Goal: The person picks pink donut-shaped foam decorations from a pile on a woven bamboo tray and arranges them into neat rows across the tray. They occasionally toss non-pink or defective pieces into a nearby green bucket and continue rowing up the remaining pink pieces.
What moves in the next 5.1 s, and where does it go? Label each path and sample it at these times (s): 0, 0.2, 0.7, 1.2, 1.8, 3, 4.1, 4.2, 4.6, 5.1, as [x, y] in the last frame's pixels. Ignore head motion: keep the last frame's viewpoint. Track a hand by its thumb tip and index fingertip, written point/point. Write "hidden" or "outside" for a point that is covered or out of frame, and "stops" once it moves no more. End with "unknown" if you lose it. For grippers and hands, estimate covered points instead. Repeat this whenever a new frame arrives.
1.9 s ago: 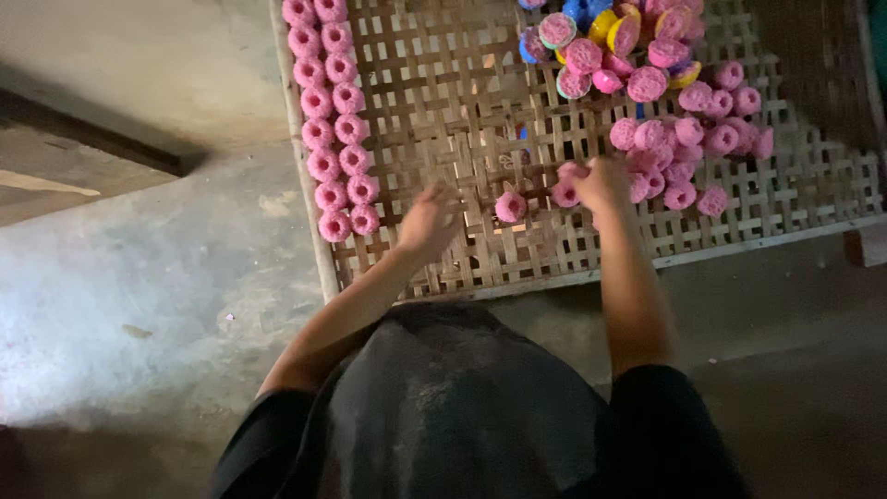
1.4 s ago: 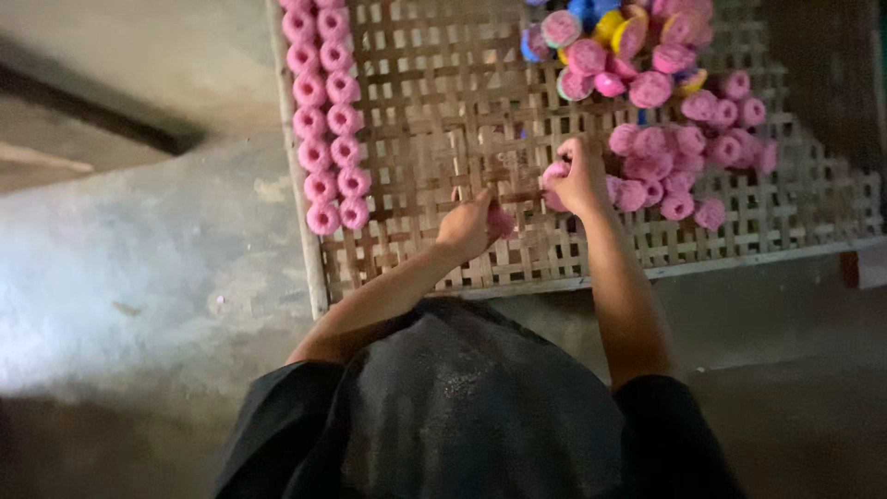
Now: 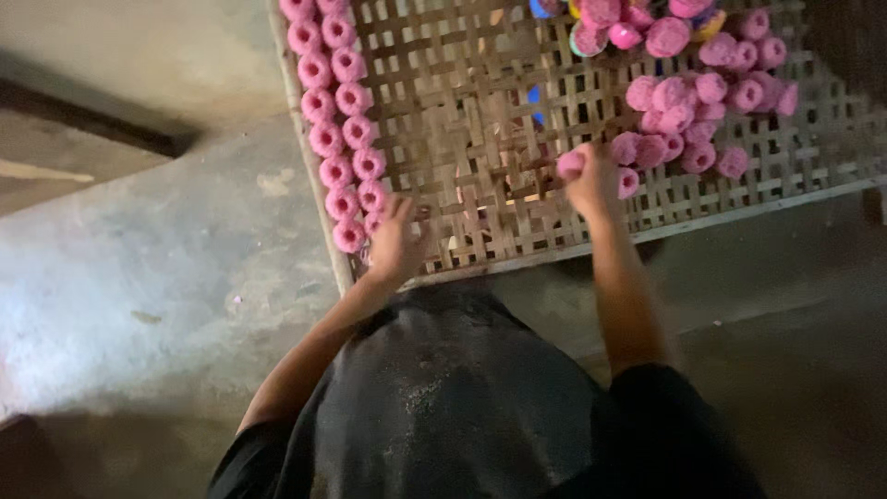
pink foam donut: [348, 236] [348, 236] [348, 236] [348, 236] [342, 227] [380, 195] stops
pink foam donut: [571, 165] [503, 205] [389, 258] [359, 255] stops
pink foam donut: [625, 182] [625, 182] [564, 175] [386, 243] stops
pink foam donut: hidden hidden hidden hidden hidden [532, 100] outside outside outside outside
pink foam donut: hidden hidden hidden hidden hidden [618, 31] outside stops
left hand: [427, 223]/[425, 205] [497, 229]/[485, 189] [391, 262]/[385, 240] [354, 260]/[343, 248] [342, 237]/[331, 217] [536, 103]/[521, 80] outside outside outside [627, 118]/[625, 89]
right hand: [564, 169]/[572, 149] [538, 202]/[548, 174] [558, 182]/[573, 170] [391, 240]/[394, 228] [390, 217]/[386, 203] [614, 35]/[622, 2] outside outside outside [692, 68]/[720, 49]

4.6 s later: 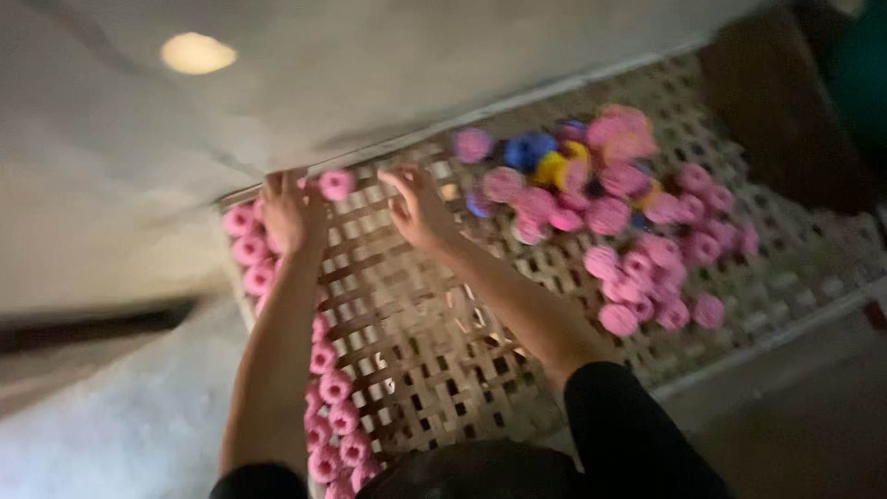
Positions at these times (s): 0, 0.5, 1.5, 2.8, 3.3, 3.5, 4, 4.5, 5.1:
pink foam donut: hidden [599, 264] [340, 218] [310, 217] stops
pink foam donut: hidden hidden [361, 192] [342, 206] stops
pink foam donut: hidden hidden hidden hidden [569, 257] [403, 250] [330, 238] stops
pink foam donut: hidden hidden hidden hidden [596, 279] [435, 259] [394, 241] [353, 222] [342, 234]
pink foam donut: hidden hidden hidden hidden [646, 245] [480, 248] [343, 218] [387, 211] [362, 214]
left hand: [313, 189]/[305, 175] [590, 279]/[582, 250] [336, 214]/[325, 209] [594, 296]/[591, 271] [562, 269]/[552, 245] [402, 255]/[393, 244] [311, 235]/[294, 213] [359, 227]/[345, 223] [315, 235]/[302, 223]
right hand: [395, 198]/[390, 172] [643, 219]/[664, 199] [360, 182]/[360, 173] [674, 258]/[677, 241] [641, 247]/[652, 226] [488, 248]/[491, 229] [351, 222]/[350, 201] [385, 204]/[386, 193] [362, 214]/[370, 202]

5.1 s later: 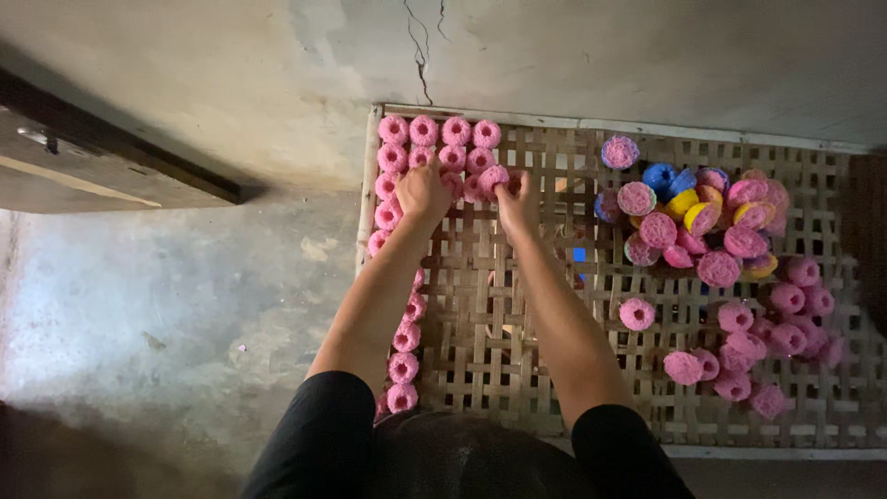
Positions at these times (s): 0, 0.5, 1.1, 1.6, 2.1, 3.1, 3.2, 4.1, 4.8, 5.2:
pink foam donut: [493, 180] [453, 225] stops
pink foam donut: [636, 313] [636, 313] [631, 322] [484, 228] stops
pink foam donut: hidden hidden hidden hidden [691, 382] [560, 315] [496, 286] [445, 249] stops
pink foam donut: hidden hidden hidden hidden hidden [637, 332] [585, 311] [472, 249] [479, 253] [479, 253]
left hand: [445, 180]/[437, 166] [430, 206]/[431, 195] [429, 240]/[431, 224] [424, 259]/[425, 245] [440, 282]/[444, 268] [556, 318]/[548, 298] [495, 286]/[493, 269] [438, 246]/[432, 230] [565, 312]/[569, 295] [710, 318]/[715, 295]
right hand: [494, 180]/[504, 173] [458, 222]/[468, 217] [622, 313]/[633, 295] [490, 224]/[503, 220] [530, 252]/[540, 241] [639, 333]/[655, 328] [590, 310]/[606, 300] [473, 236]/[488, 232] [768, 331]/[778, 321] [774, 362]/[793, 362]

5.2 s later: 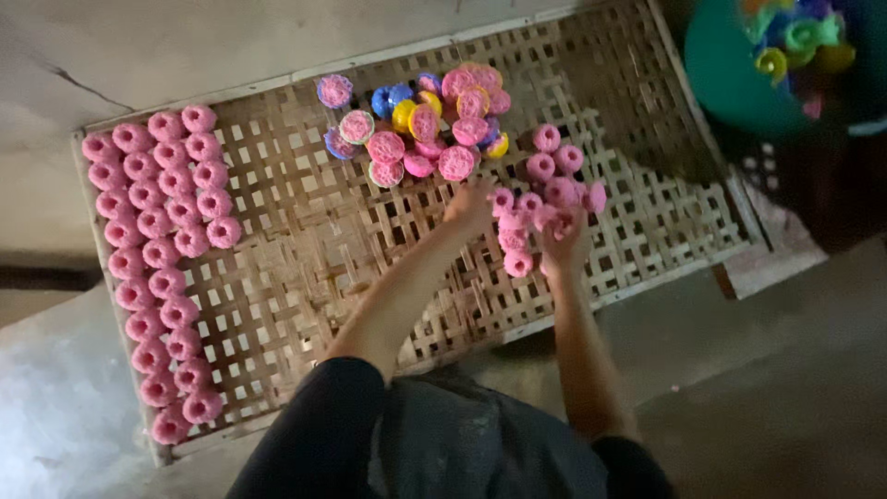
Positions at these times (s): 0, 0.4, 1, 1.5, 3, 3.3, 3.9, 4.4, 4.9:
pink foam donut: [499, 201] [415, 204] [202, 255] [191, 261] stops
pink foam donut: [552, 219] [478, 210] [241, 249] [224, 250] stops
pink foam donut: hidden hidden hidden hidden [241, 286] [187, 294] [207, 275] [212, 281] [203, 292]
pink foam donut: hidden hidden hidden hidden [308, 265] [248, 250] [252, 267] [239, 273] [236, 280]
pink foam donut: hidden hidden hidden hidden [281, 283] [262, 297] [225, 326] [225, 326] [218, 320]
left hand: [489, 205]/[490, 184] [415, 213]/[406, 197] [194, 259]/[181, 252] [189, 262]/[175, 247] [255, 294]/[235, 277] [203, 303]/[179, 284] [211, 285]/[172, 261] [204, 282]/[198, 273] [212, 323]/[203, 312]
right hand: [548, 222]/[561, 215] [484, 209]/[490, 195] [241, 235]/[247, 227] [281, 244]/[270, 226] [321, 261]/[315, 248] [260, 247]/[258, 236] [262, 259]/[267, 249] [246, 264]/[255, 255] [307, 260]/[306, 245]

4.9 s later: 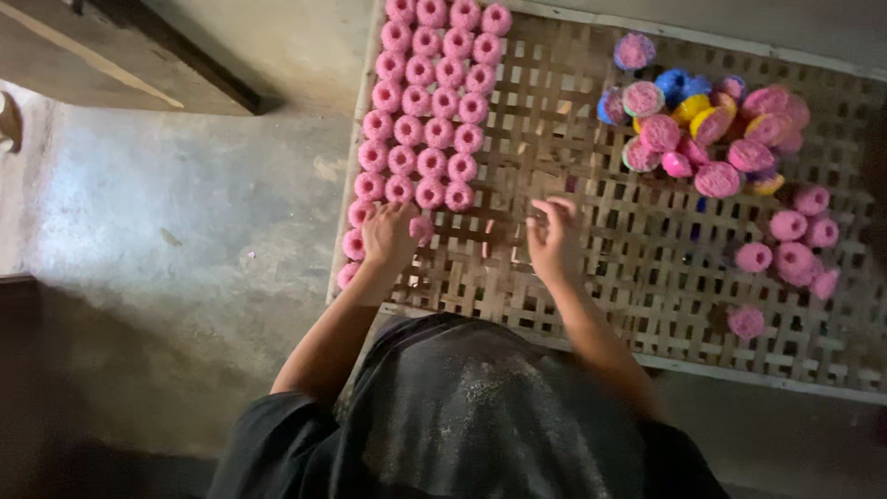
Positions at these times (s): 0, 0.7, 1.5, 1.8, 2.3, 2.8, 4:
pink foam donut: [746, 322] [726, 333] [647, 280] [494, 234] [447, 222] stops
pink foam donut: [753, 256] [753, 256] [631, 243] [437, 254] [418, 248] stops
left hand: [415, 226]/[412, 212] [599, 265]/[603, 243] [625, 247]/[614, 225] [440, 255]/[431, 239] [406, 249]/[401, 227] [412, 253]/[409, 239] [664, 259]/[662, 238]
right hand: [528, 216]/[537, 203] [723, 331]/[745, 332] [642, 274]/[649, 273] [502, 229]/[508, 219] [447, 218]/[460, 215] [668, 242]/[678, 238] [759, 261]/[767, 261]

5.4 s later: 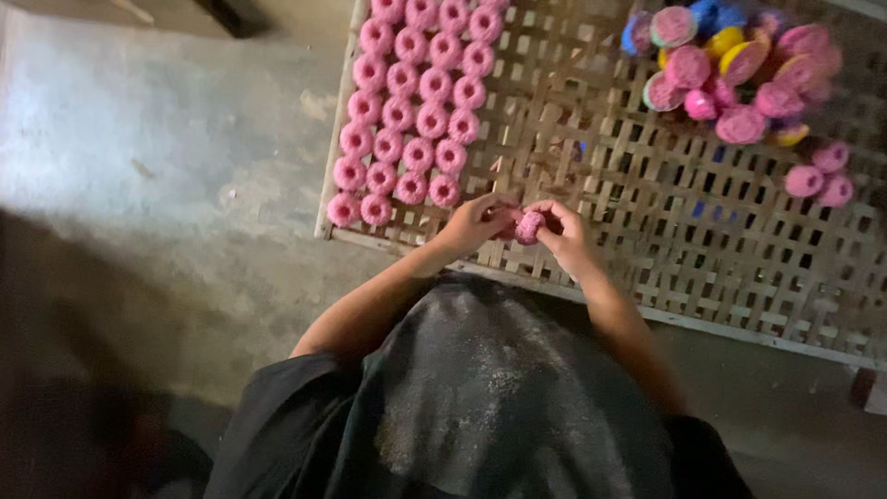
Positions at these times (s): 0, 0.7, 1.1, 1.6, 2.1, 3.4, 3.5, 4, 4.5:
pink foam donut: [507, 222] [410, 218] [406, 223] [409, 220] [411, 222] [404, 205] [406, 206] [413, 210] [421, 214]
pink foam donut: [529, 226] [432, 221] [431, 227] [436, 222] [440, 216] [432, 213] [432, 212] [439, 222] [439, 222]
pink foam donut: [804, 180] [804, 180] [804, 180] [804, 180] [804, 180] [804, 180] [804, 180] [804, 180] [786, 176]
left hand: [507, 220]/[513, 202] [402, 221]/[397, 202] [402, 222]/[399, 208] [403, 208]/[404, 193] [409, 181]/[398, 166] [403, 202]/[393, 183] [401, 209]/[394, 186] [403, 212]/[407, 196] [591, 233]/[605, 211]
right hand: [534, 225]/[528, 212] [435, 220]/[443, 206] [436, 226]/[441, 208] [432, 225]/[441, 203] [439, 215]/[447, 196] [439, 203]/[431, 192] [441, 214]/[431, 198] [726, 164]/[730, 162] [790, 175]/[805, 169]

